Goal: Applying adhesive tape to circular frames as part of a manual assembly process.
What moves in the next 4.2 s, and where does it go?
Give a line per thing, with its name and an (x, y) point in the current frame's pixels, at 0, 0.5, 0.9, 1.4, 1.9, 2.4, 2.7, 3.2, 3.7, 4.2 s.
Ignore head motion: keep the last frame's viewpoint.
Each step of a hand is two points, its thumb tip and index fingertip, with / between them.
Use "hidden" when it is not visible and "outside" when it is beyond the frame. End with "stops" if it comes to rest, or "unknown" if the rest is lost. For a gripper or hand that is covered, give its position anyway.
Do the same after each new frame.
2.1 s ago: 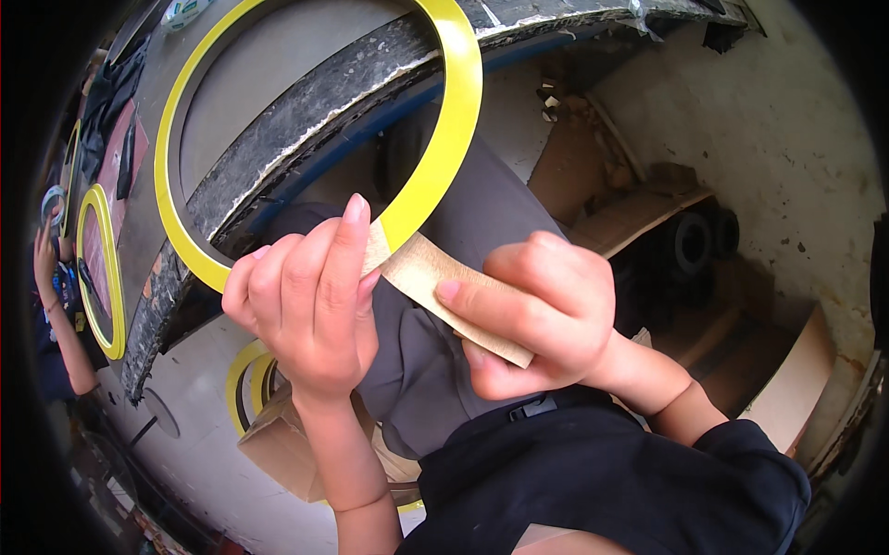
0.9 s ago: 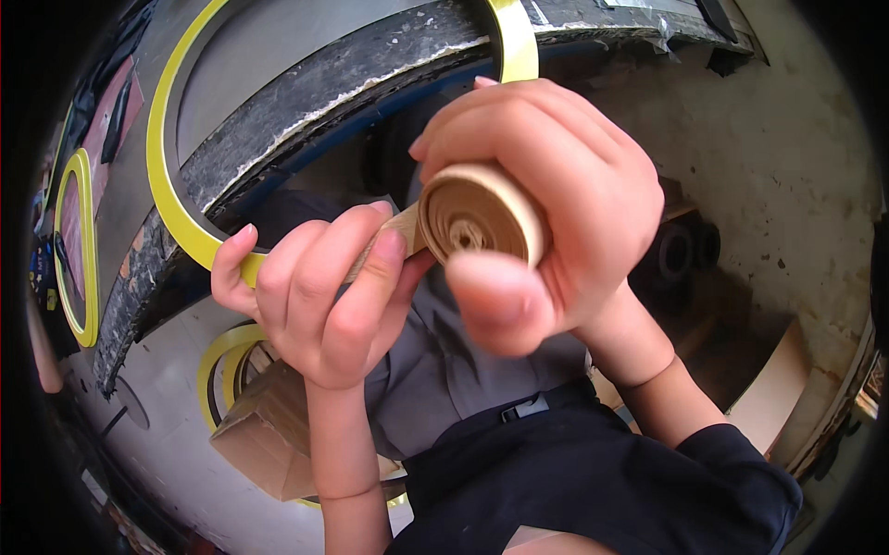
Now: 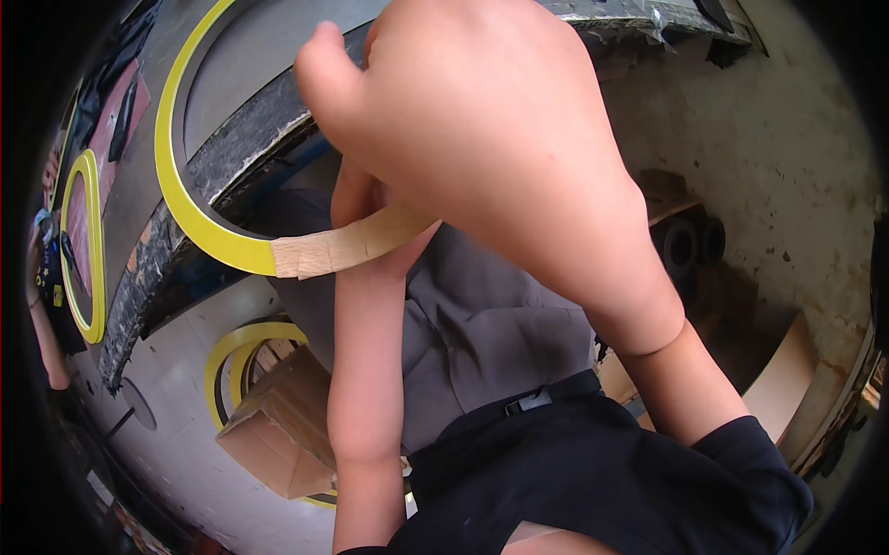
yellow circular frame: (340, 118) (340, 118) (340, 118) (334, 92) (346, 94) (345, 104) (345, 105) (340, 112) (351, 100) (348, 103)
brown crepe paper roll: (432, 181) (441, 208) (461, 217) (489, 240) (518, 283) (508, 321) (505, 247) (403, 188) (405, 111) hidden
left hand: (358, 148)/(400, 118) (381, 219)/(426, 153) (411, 255)/(422, 213) (398, 224)/(392, 155) (397, 228)/(378, 171) (409, 236)/(372, 185) (407, 240)/(373, 189) (406, 226)/(369, 188) (395, 243)/(360, 233) (310, 149)/(362, 106)
right hand: (388, 63)/(433, 77) (488, 255)/(519, 206) (458, 252)/(467, 222) (467, 266)/(464, 235) (461, 275)/(480, 226) (486, 309)/(486, 281) (516, 314)/(495, 166) (400, 139)/(434, 130) (338, 106)/(426, 139) (340, 73)/(399, 96)

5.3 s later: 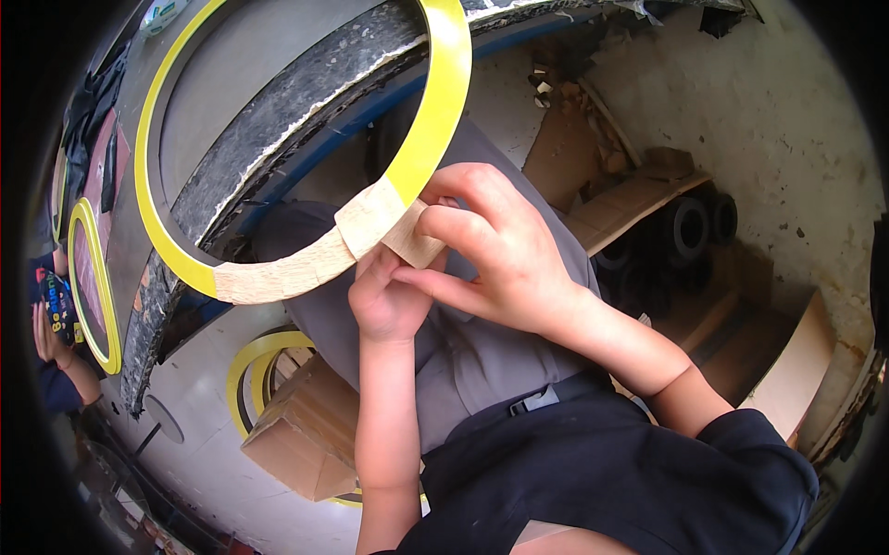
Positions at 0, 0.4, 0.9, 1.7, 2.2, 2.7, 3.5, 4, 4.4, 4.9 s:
brown crepe paper roll: (415, 236) (461, 227) (511, 295) (515, 330) (453, 250) (384, 144) (380, 156) (379, 159) (430, 215) (470, 197)
left hand: (376, 252)/(401, 185) (400, 304)/(370, 287) (384, 241)/(362, 197) (386, 247)/(365, 206) (395, 234)/(368, 201) (389, 245)/(331, 239) (292, 170)/(340, 111) (339, 167)/(378, 112) (379, 223)/(415, 161) (401, 241)/(375, 189)
right hand: (411, 272)/(423, 220) (448, 263)/(428, 232) (484, 291)/(452, 244) (497, 307)/(467, 257) (396, 261)/(442, 202) (274, 188)/(426, 173) (284, 92)/(338, 98) (492, 205)/(502, 167) (420, 244)/(437, 187) (455, 227)/(436, 204)

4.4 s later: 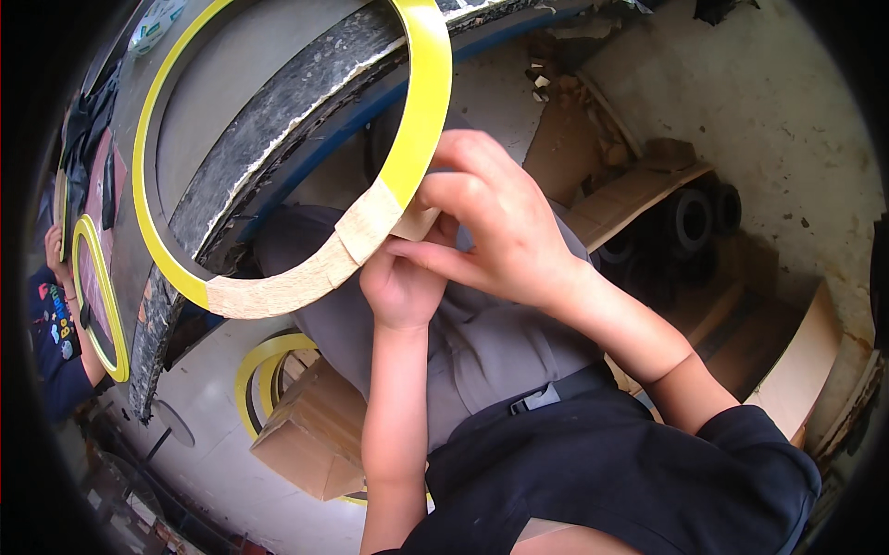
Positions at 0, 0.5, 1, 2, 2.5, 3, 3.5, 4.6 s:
yellow circular frame: (293, 142) (294, 135) (282, 127) (267, 145) (251, 153) (264, 150) (264, 150) (286, 137)
brown crepe paper roll: (417, 219) (456, 200) (479, 265) (386, 221) hidden hidden hidden hidden
left hand: (368, 230)/(402, 165) (382, 250)/(352, 202) (313, 253)/(295, 196) (355, 222)/(310, 190) (349, 224)/(305, 223) (375, 275)/(353, 254) (260, 188)/(307, 121) (358, 295)/(370, 244)
right hand: (408, 249)/(418, 193) (443, 231)/(420, 210) (452, 286)/(430, 271) (329, 217)/(351, 182) (239, 259)/(333, 174) (198, 194)/(307, 146) (212, 183)/(281, 153) (367, 267)/(343, 243)

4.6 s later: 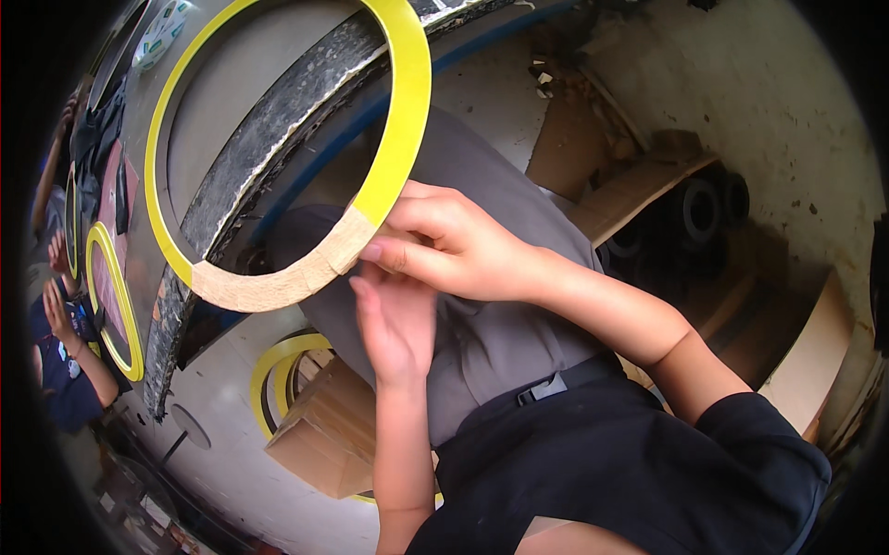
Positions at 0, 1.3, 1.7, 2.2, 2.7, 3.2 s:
yellow circular frame: (288, 143) (284, 117) (287, 109) (285, 115) (278, 117) (278, 125)
left hand: (362, 290)/(374, 241) (308, 270)/(322, 195) (325, 199)/(333, 178) (334, 203)/(343, 190) (328, 200)/(340, 188) (336, 204)/(346, 192)
right hand: (368, 262)/(346, 241) (351, 240)/(349, 260) (356, 237)/(353, 255) (360, 237)/(363, 237) (355, 232)/(354, 235) (358, 242)/(368, 242)

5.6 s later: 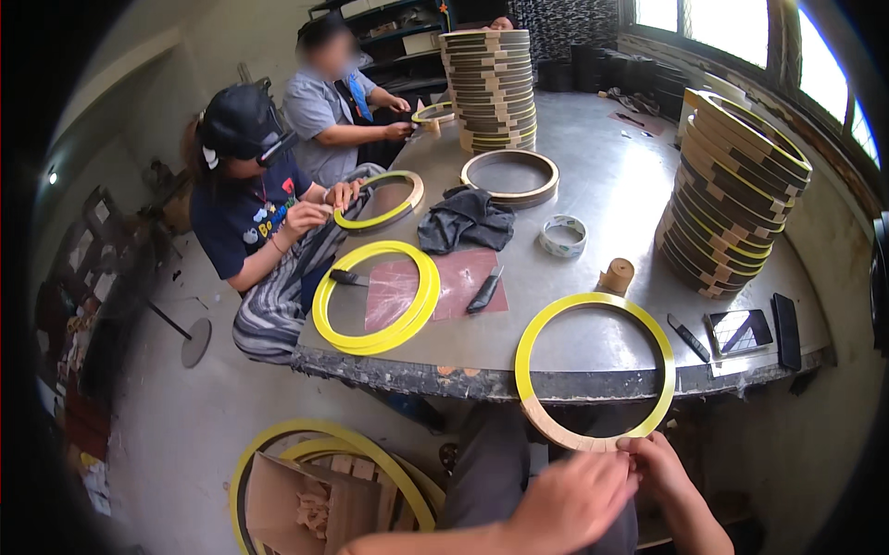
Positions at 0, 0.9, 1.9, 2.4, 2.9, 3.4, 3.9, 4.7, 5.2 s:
yellow circular frame: (594, 370) (594, 378) (584, 384) (601, 402) (612, 405) (611, 408) (610, 409) (611, 414) (599, 408)
clear adhesive tape roll: (563, 236) (563, 236) (606, 460) (598, 496) (615, 505) (590, 525) (602, 484) (568, 523) (582, 513)
left hand: (634, 486)/(620, 471) (616, 448)/(623, 466) (595, 454)/(604, 455) (573, 438)/(587, 445) (584, 450)/(594, 438) (587, 435)/(601, 443) (592, 438)/(603, 446) (596, 478)/(589, 442) (586, 439)/(589, 449)
right hand: (622, 441)/(625, 453) (639, 459)/(639, 477) (678, 473)/(645, 472) (650, 507)/(627, 516) (637, 538)/(624, 522) (621, 535)/(599, 529) (626, 497)/(636, 467) (583, 498)/(573, 480) (593, 491)/(587, 467)

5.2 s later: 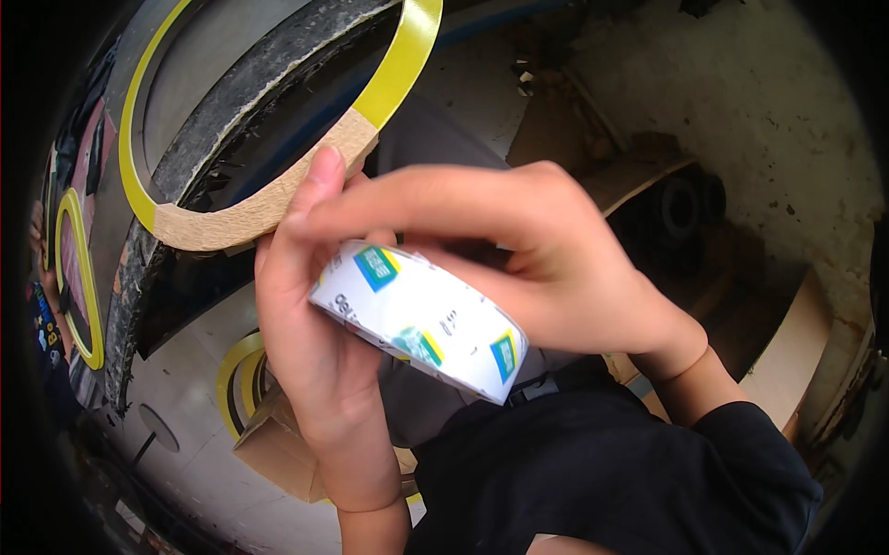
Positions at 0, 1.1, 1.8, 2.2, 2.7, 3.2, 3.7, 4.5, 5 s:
clear adhesive tape roll: (420, 319) (429, 293) (409, 230) (403, 210) (405, 219) (401, 222) (390, 211) (412, 219) (422, 205)
left hand: (307, 163)/(337, 174) (309, 167)/(339, 173) (315, 174)/(333, 184) (301, 160)/(334, 162) (301, 155)/(344, 148) (324, 183)/(354, 149) (319, 178)/(348, 158) (310, 157)/(343, 147) (311, 156)/(339, 154)
right hand: (401, 263)/(329, 228) (499, 270)/(477, 268) (388, 189)/(373, 150) (368, 120)/(359, 95) (354, 122)/(354, 105) (347, 121)/(350, 109) (336, 108)/(346, 109) (328, 97)/(338, 104) (361, 96)/(345, 80)

